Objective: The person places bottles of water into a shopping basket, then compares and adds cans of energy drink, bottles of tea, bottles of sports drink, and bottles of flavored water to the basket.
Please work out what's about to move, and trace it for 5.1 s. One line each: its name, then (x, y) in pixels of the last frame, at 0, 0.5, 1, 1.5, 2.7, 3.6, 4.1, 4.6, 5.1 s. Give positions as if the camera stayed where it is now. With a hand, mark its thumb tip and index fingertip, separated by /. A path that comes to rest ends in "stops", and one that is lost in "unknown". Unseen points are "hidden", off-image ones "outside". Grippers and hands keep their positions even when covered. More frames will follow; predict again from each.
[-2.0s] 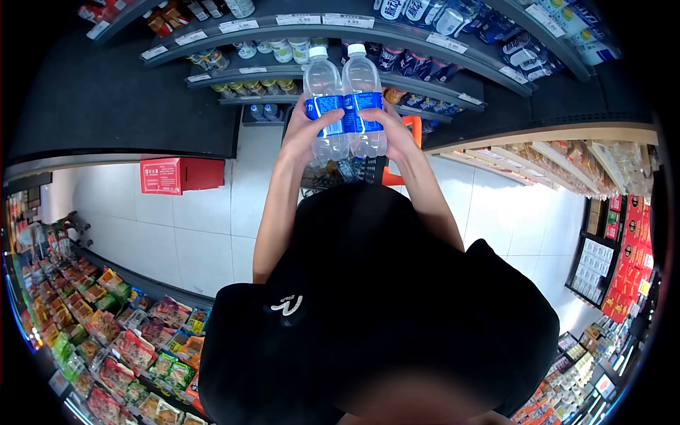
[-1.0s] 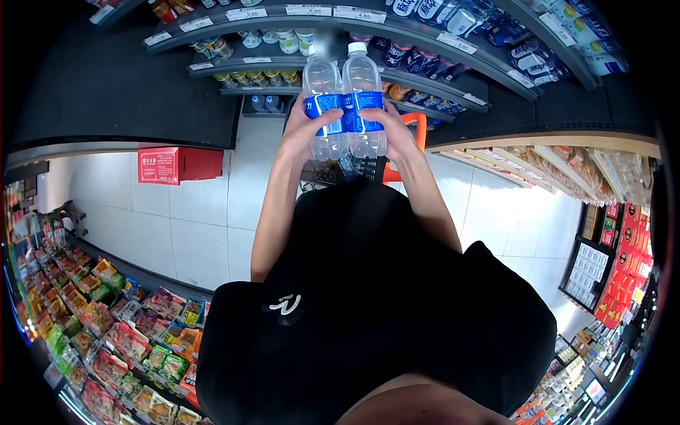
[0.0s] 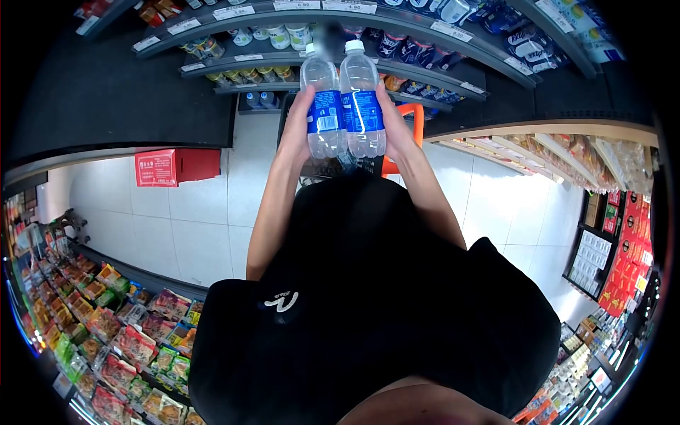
clear bottle with blue label and white cap: (322, 105) (324, 106) (325, 107) (326, 104) (322, 113) (332, 153) (334, 159) stops
clear bottle with blue label and white cap: (361, 104) (364, 105) (365, 106) (365, 101) (358, 109) (349, 146) (350, 149) stops
black shopping basket with orange handle: (340, 165) (340, 165) (340, 165) (340, 165) (340, 165) (340, 165) (340, 165) (340, 165) (316, 108)
left hand: (320, 92)/(323, 88) (289, 83)/(325, 85) (292, 84)/(325, 85) (303, 81)/(329, 84) (304, 91)/(327, 96) (333, 143)/(333, 153) (336, 151)/(326, 159) (348, 162)/(350, 163) (425, 168)/(410, 157)
right hand: (379, 83)/(353, 87) (382, 84)/(356, 87) (382, 84)/(357, 88) (382, 80)/(357, 88) (355, 108)/(355, 102) (341, 151)/(353, 148) (341, 153)/(360, 147) (345, 164)/(347, 161) (420, 122)/(411, 112)

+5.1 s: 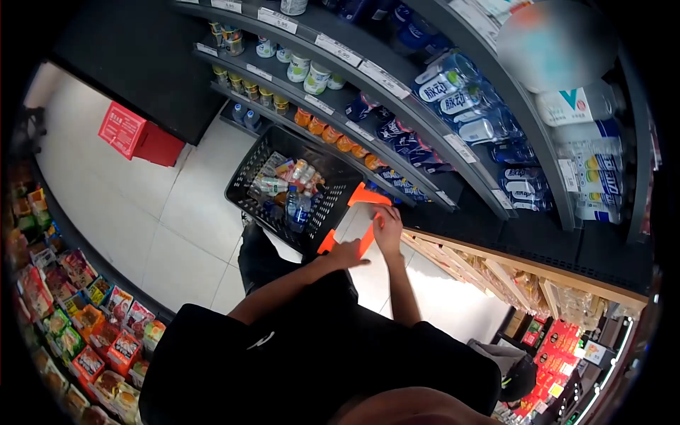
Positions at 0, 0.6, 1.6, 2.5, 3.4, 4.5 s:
black shopping basket with orange handle: (294, 193) (305, 198) (280, 185) (239, 172) (204, 178) (203, 165)
left hand: (367, 264)/(357, 247) (372, 223)/(366, 220) (327, 207)/(317, 206) (275, 198)/(269, 195) (271, 189)/(265, 187) (240, 182)/(243, 177)
right hand: (382, 221)/(378, 209) (372, 214)/(371, 213) (329, 198)/(326, 195) (285, 190)/(282, 187) (266, 176)/(266, 174) (248, 193)/(252, 192)

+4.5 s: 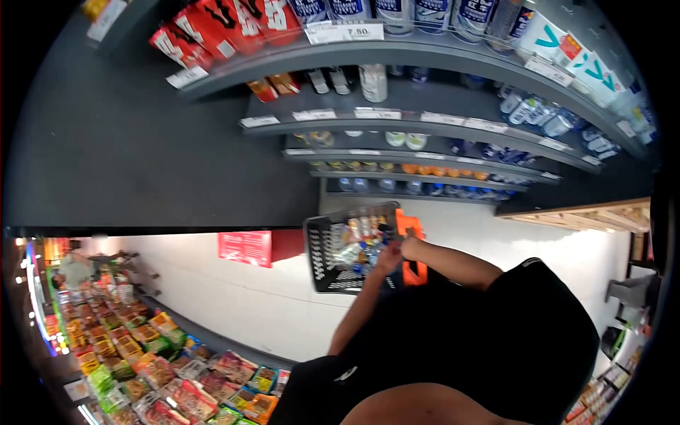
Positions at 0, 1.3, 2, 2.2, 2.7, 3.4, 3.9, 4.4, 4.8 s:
silver-white energy drink can: (373, 83) (373, 83) (373, 83) (373, 83) (373, 77) (365, 77) (356, 78) (366, 115) (376, 215)
silver-white energy drink can: hidden hidden hidden hidden hidden hidden hidden (416, 104) (408, 214)
left hand: (400, 251)/(399, 245) (325, 278)/(329, 281) (341, 166)/(332, 141) (357, 107)/(351, 78) (387, 80)/(360, 67) (382, 79)/(348, 60) (374, 87)/(333, 62) (392, 129)/(355, 102) (368, 207)/(370, 195)
right hand: (408, 255)/(411, 253) (417, 259)/(419, 260) (378, 176)/(372, 167) (383, 80)/(390, 59) unknown

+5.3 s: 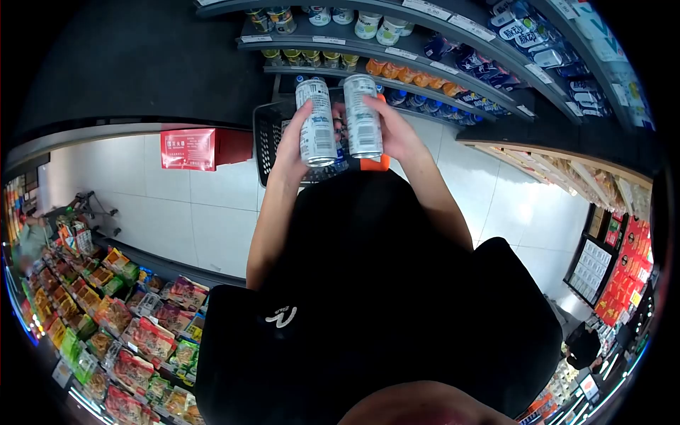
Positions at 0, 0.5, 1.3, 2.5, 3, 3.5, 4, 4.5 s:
silver-white energy drink can: (316, 122) (309, 118) (299, 114) (308, 109) (312, 110) (315, 112) stops
silver-white energy drink can: (363, 117) (364, 106) (360, 93) (352, 100) (356, 101) (362, 104) stops
left hand: (307, 100)/(333, 104) (305, 108)/(321, 104) (282, 95)/(314, 92) (330, 122)/(303, 79) (337, 126)/(306, 79) (341, 132)/(311, 79) stops
right hand: (372, 88)/(346, 96) (372, 92)/(348, 97) (358, 98)/(352, 81) (347, 115)/(347, 87) (352, 117)/(350, 86) (359, 123)/(353, 85) stops

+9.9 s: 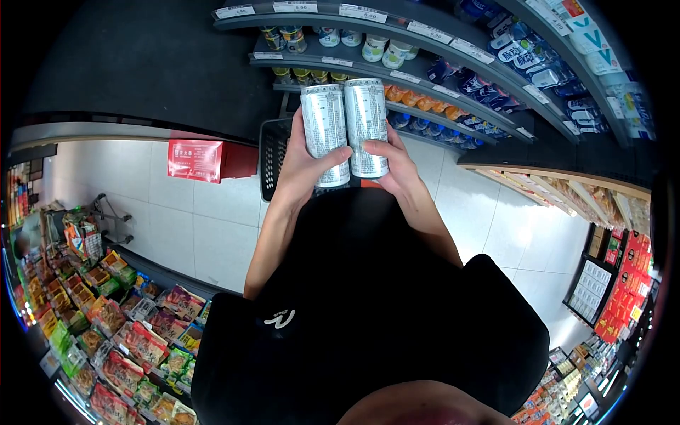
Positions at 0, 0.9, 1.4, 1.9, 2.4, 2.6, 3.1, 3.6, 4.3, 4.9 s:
silver-white energy drink can: (325, 135) (327, 133) (321, 129) (315, 125) (315, 125) (315, 123) (312, 114) (321, 122) (319, 115) (313, 116)
silver-white energy drink can: (367, 127) (370, 125) (366, 121) (360, 118) (360, 118) (360, 116) (358, 104) (364, 113) (360, 112) (355, 110)
left hand: (350, 151)/(320, 105) (336, 148)/(323, 106) (338, 142)/(323, 107) (335, 139)/(320, 106) (336, 140)/(321, 104) (336, 138)/(321, 101) (336, 130)/(315, 92) (342, 135)/(325, 100) (335, 126)/(326, 100) (330, 126)/(318, 98)
right hand: (364, 143)/(361, 115) (366, 140)/(362, 113) (361, 136)/(357, 107) (357, 131)/(351, 104) (356, 131)/(351, 102) (356, 128)/(351, 100) (349, 124)/(355, 88) (355, 129)/(358, 98) (354, 125)/(355, 102) (349, 123)/(351, 97)

